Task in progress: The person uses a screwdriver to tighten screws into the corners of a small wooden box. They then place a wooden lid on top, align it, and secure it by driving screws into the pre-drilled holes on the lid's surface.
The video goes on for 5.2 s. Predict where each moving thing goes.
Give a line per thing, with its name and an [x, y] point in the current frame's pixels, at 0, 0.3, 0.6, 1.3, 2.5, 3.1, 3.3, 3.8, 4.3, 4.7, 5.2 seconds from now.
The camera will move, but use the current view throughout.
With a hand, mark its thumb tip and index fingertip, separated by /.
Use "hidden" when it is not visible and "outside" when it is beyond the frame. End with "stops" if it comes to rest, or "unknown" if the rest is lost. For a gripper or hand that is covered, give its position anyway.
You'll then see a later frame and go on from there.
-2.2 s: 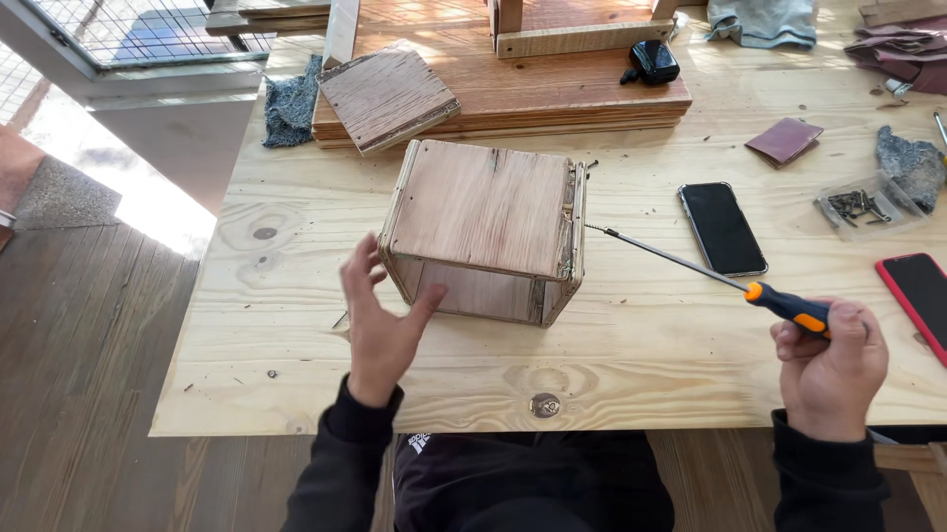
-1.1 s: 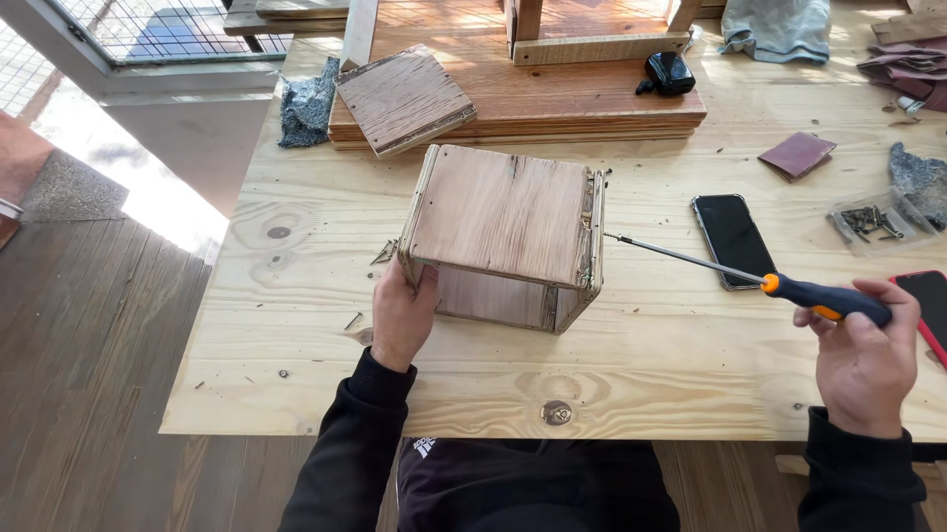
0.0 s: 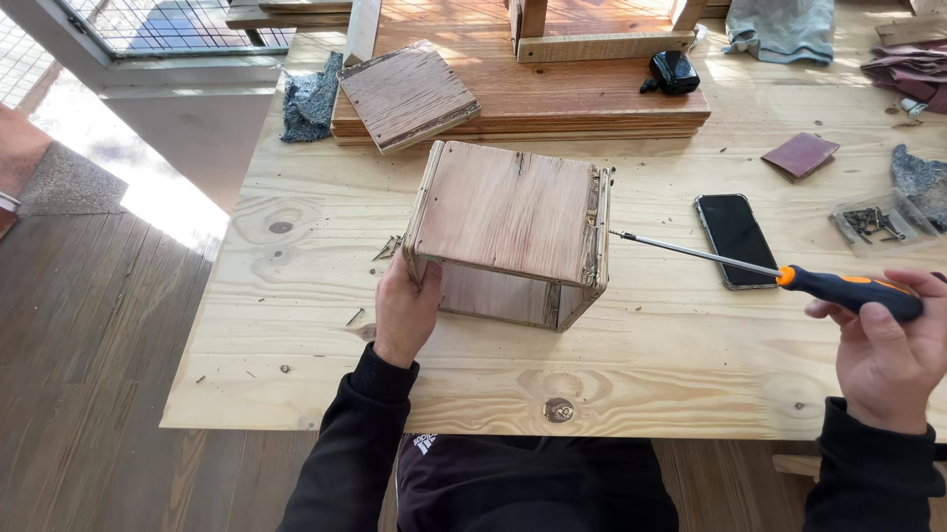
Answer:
left hand: [430, 266]/[428, 270] [438, 271]/[415, 242] [529, 304]/[524, 303] [619, 258]/[596, 285] [616, 256]/[593, 283] [615, 255]/[595, 283] [615, 253]/[611, 270] stops
right hand: [874, 307]/[891, 275] [888, 305]/[887, 277] [869, 317]/[879, 285] [848, 317]/[884, 289] [887, 287]/[874, 276] [890, 290]/[860, 291] [879, 291]/[879, 278] [863, 300]/[886, 272] [886, 296]/[873, 280] [833, 305]/[889, 278] [872, 306]/[866, 289]

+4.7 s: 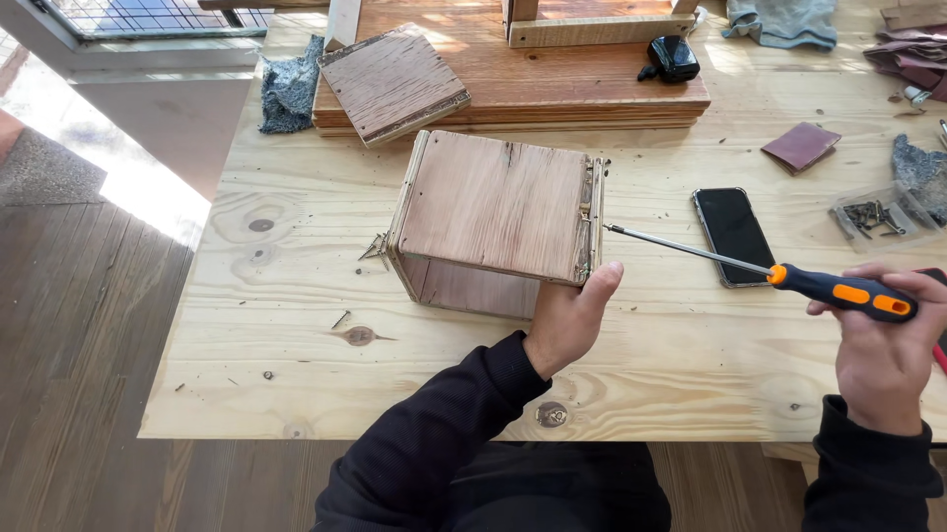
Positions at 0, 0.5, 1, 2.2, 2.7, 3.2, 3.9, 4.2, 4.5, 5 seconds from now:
right hand: [836, 309]/[896, 283] [879, 315]/[871, 294] [849, 305]/[892, 277] [873, 299]/[876, 288] [892, 313]/[869, 283] [852, 304]/[873, 280] [853, 299]/[890, 273] [862, 306]/[882, 280] [880, 303]/[886, 283] [868, 302]/[880, 285]

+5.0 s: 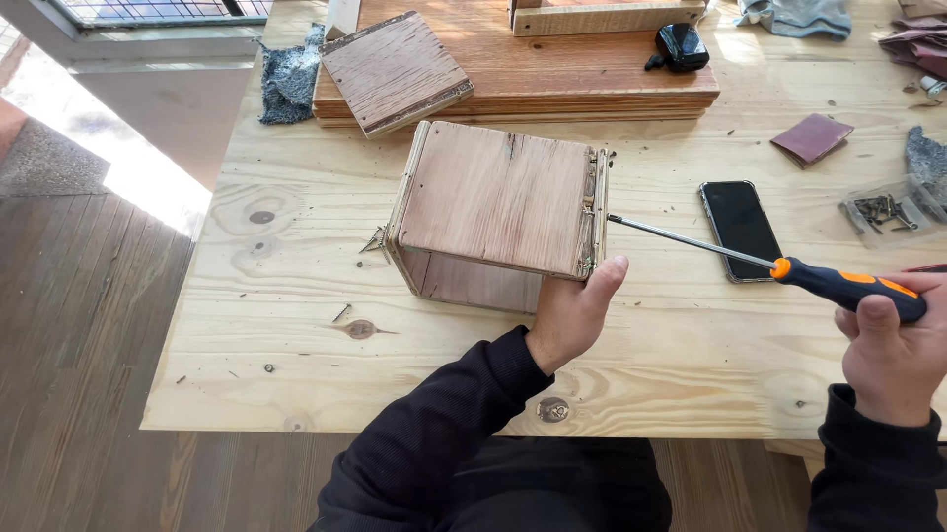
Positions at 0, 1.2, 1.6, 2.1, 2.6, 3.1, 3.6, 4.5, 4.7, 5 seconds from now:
black and orange screwdriver: [783, 269] [747, 328] [754, 331] [733, 325] [707, 310] [687, 303] [698, 325] stops
small wooden box: [499, 216] [504, 210] [547, 204] [516, 254] [517, 272] [527, 265] [526, 258] [520, 281] stops
left hand: [618, 256]/[605, 274] [608, 263]/[593, 300] [524, 237]/[517, 197] [373, 284]/[434, 231] [397, 335]/[444, 287] [443, 343]/[452, 336] [423, 348]/[440, 318] [335, 169]/[342, 169] [354, 104]/[365, 120] [362, 111]/[363, 117]
right hand: [879, 300]/[892, 282] [794, 343]/[812, 340] [789, 343]/[811, 336] [767, 343]/[787, 328] [749, 341]/[772, 321] [726, 343]/[749, 317] [722, 345]/[742, 318] stops

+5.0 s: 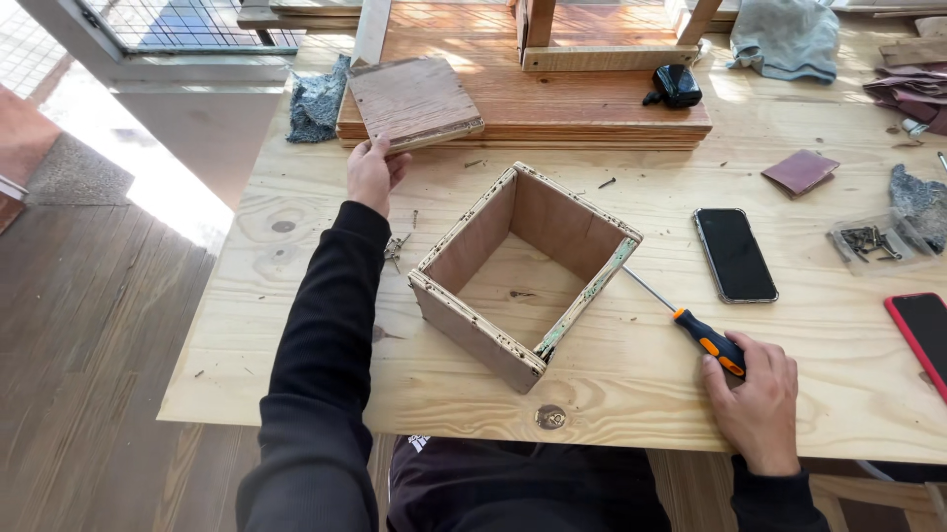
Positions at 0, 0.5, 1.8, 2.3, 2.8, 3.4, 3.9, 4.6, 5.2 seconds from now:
small wooden box: [524, 276] [524, 276] [524, 276] [524, 276] [524, 276] [524, 276] [524, 276] [536, 283] [572, 275]
square plywood lid: [414, 103] [488, 158] [531, 258] [530, 263] [530, 260] [533, 258] [530, 259] [538, 253] [575, 257]
left hand: [383, 134]/[383, 140] [357, 165]/[367, 187] [425, 272]/[427, 236] [422, 277]/[423, 250] [421, 271]/[422, 246] [420, 280]/[423, 256] [419, 281]/[417, 248] [443, 310]/[437, 280] [531, 363]/[496, 315]
right hand: [713, 363]/[728, 335] [720, 359]/[737, 336] [645, 261]/[653, 213] [651, 265]/[654, 218] [647, 264]/[652, 219] [646, 263]/[663, 218] [654, 304]/[686, 253] [566, 369]/[619, 307] [666, 343]/[689, 301]

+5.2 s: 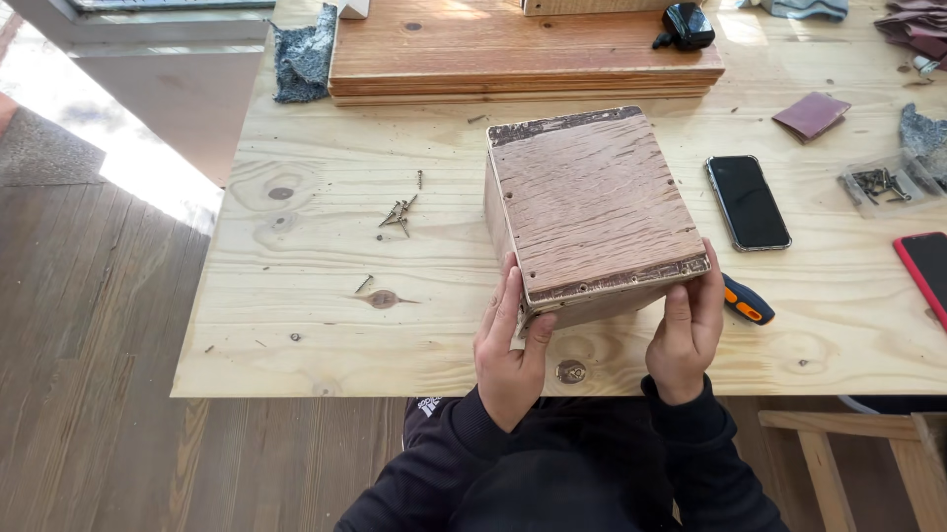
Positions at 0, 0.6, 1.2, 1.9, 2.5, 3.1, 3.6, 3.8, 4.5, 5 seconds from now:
small wooden box: [587, 226] [590, 223] [588, 220] [588, 220] [582, 223] [546, 207] [543, 215] [557, 214] [553, 230] [557, 227]
square plywood lid: [595, 204] [593, 203] [589, 201] [588, 201] [586, 202] [564, 182] [554, 190] [563, 186] [572, 215] [575, 213]
left hand: [553, 315]/[515, 268] [555, 310]/[519, 273] [541, 307]/[511, 272] [535, 304]/[509, 270] [534, 314]/[507, 278] [569, 345]/[555, 308] [462, 236]/[440, 195] [496, 240]/[457, 190] [528, 331]/[481, 277] [521, 311]/[489, 268]
right hand: [685, 290]/[708, 246] [695, 285]/[710, 247] [684, 281]/[698, 245] [685, 284]/[699, 247] [678, 290]/[688, 256] [664, 213]/[662, 185] [630, 311]/[677, 245] [582, 319]/[659, 250] [694, 288]/[705, 225] [694, 274]/[707, 225]

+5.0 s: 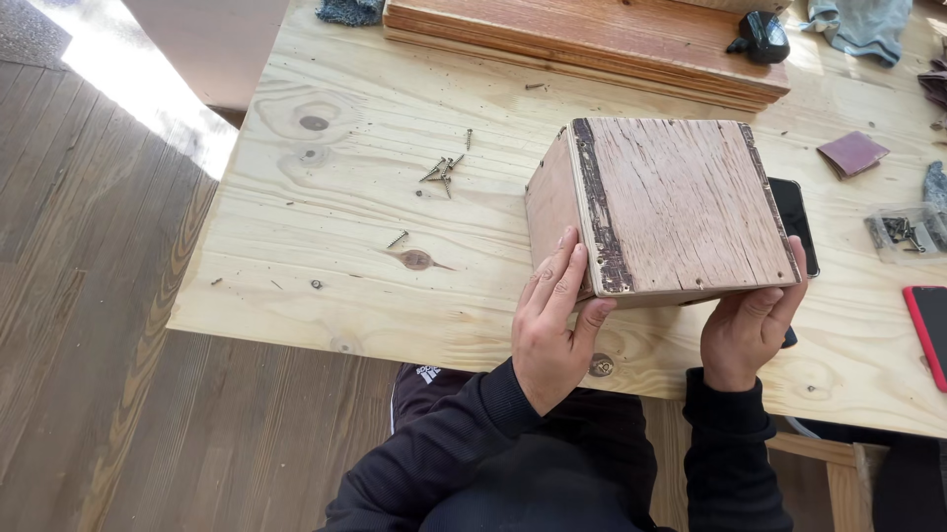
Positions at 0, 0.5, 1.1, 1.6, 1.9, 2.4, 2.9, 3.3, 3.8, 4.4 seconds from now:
small metal screw: hidden hidden hidden hidden hidden hidden hidden [444, 173] [636, 238] [634, 250]
left hand: [610, 299]/[582, 247] [611, 298]/[585, 246] [611, 295]/[585, 244] [608, 290]/[586, 242] [607, 291]/[585, 242] [553, 275]/[538, 228] [447, 193]/[452, 183] [444, 182]/[451, 167] [635, 244]/[639, 232] [632, 250]/[635, 244]
right hand: [784, 291]/[799, 244] [785, 290]/[800, 242] [786, 289]/[801, 241] [782, 285]/[801, 238] [782, 285]/[801, 238] [770, 291]/[775, 259] [762, 292]/[764, 258] [762, 293]/[762, 259] [764, 295]/[769, 262] [767, 296]/[786, 260]

